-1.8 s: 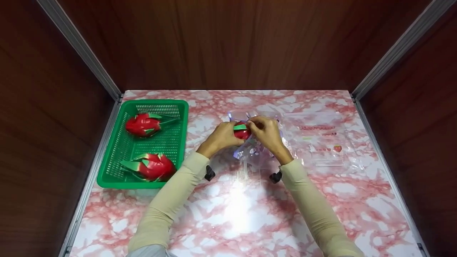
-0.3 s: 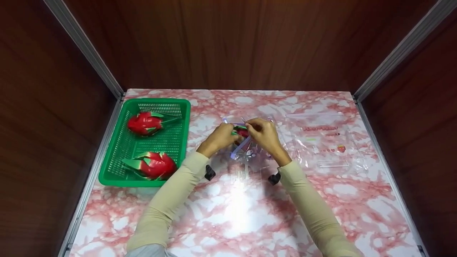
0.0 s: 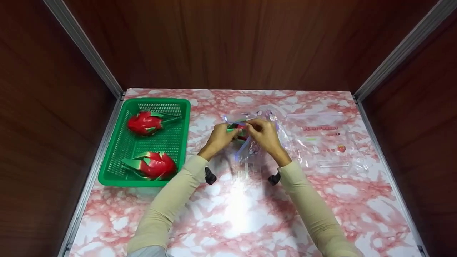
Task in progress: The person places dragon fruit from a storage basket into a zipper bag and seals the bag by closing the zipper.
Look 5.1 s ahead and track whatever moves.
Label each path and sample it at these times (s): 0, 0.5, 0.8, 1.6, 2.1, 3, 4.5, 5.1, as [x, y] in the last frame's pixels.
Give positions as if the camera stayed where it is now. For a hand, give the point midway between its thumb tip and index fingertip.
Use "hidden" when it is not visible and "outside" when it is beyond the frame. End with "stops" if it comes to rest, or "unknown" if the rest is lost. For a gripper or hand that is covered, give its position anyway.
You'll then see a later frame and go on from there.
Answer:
red dragon fruit: [244, 131] [253, 123] [258, 121] [260, 120] [261, 119] [260, 118] [255, 117] [255, 117]
left hand: [243, 129] [244, 127] [245, 129] [243, 123] [248, 119] [249, 119] [233, 112] [221, 105]
right hand: [250, 122] [247, 124] [246, 126] [243, 126] [243, 124] [249, 117] [259, 114] [260, 112]

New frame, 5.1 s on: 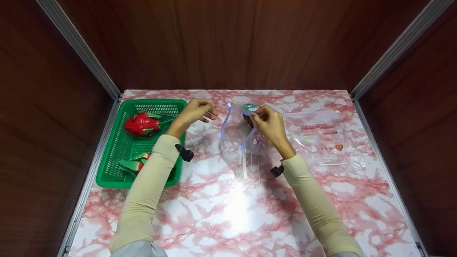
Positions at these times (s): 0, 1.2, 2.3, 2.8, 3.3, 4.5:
left hand: [218, 105] [190, 99] [171, 106] [162, 107] [154, 110] [149, 120]

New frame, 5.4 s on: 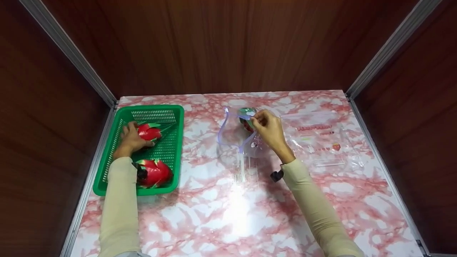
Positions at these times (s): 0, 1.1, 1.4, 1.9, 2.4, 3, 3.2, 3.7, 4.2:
red dragon fruit: [146, 133] [147, 134] [148, 134] [148, 133] [148, 132] [146, 129] [145, 127] [145, 124] [148, 119]
left hand: [149, 130] [151, 130] [152, 132] [152, 131] [151, 129] [150, 125] [148, 124] [148, 119] [152, 114]

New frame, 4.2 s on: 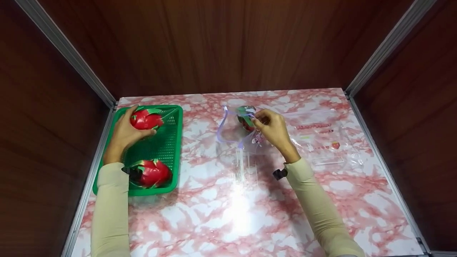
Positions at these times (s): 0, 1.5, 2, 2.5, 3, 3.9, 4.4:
red dragon fruit: [146, 120] [159, 116] [163, 116] [169, 117] [177, 119] [188, 121] [195, 121]
left hand: [150, 115] [163, 112] [168, 112] [174, 113] [182, 114] [194, 116] [201, 117]

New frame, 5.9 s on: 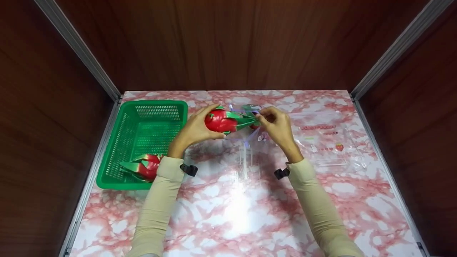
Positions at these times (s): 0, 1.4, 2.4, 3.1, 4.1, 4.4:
red dragon fruit: [221, 121] [234, 121] [242, 124] stops
left hand: [227, 117] [239, 118] [246, 123] stops

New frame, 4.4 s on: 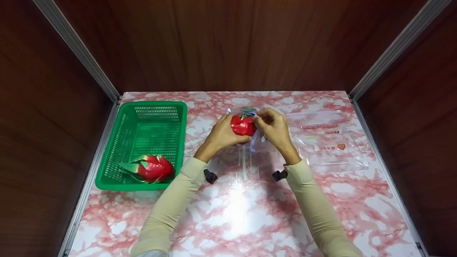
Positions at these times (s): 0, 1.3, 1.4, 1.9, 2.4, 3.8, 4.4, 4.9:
red dragon fruit: [243, 126] [248, 130] [248, 131] [251, 133] [255, 136] hidden hidden [266, 138]
left hand: [248, 123] [255, 128] [256, 128] [258, 129] [261, 131] unknown
right hand: [259, 114] [255, 115] [255, 115] [253, 117] [250, 119] [249, 121] stops

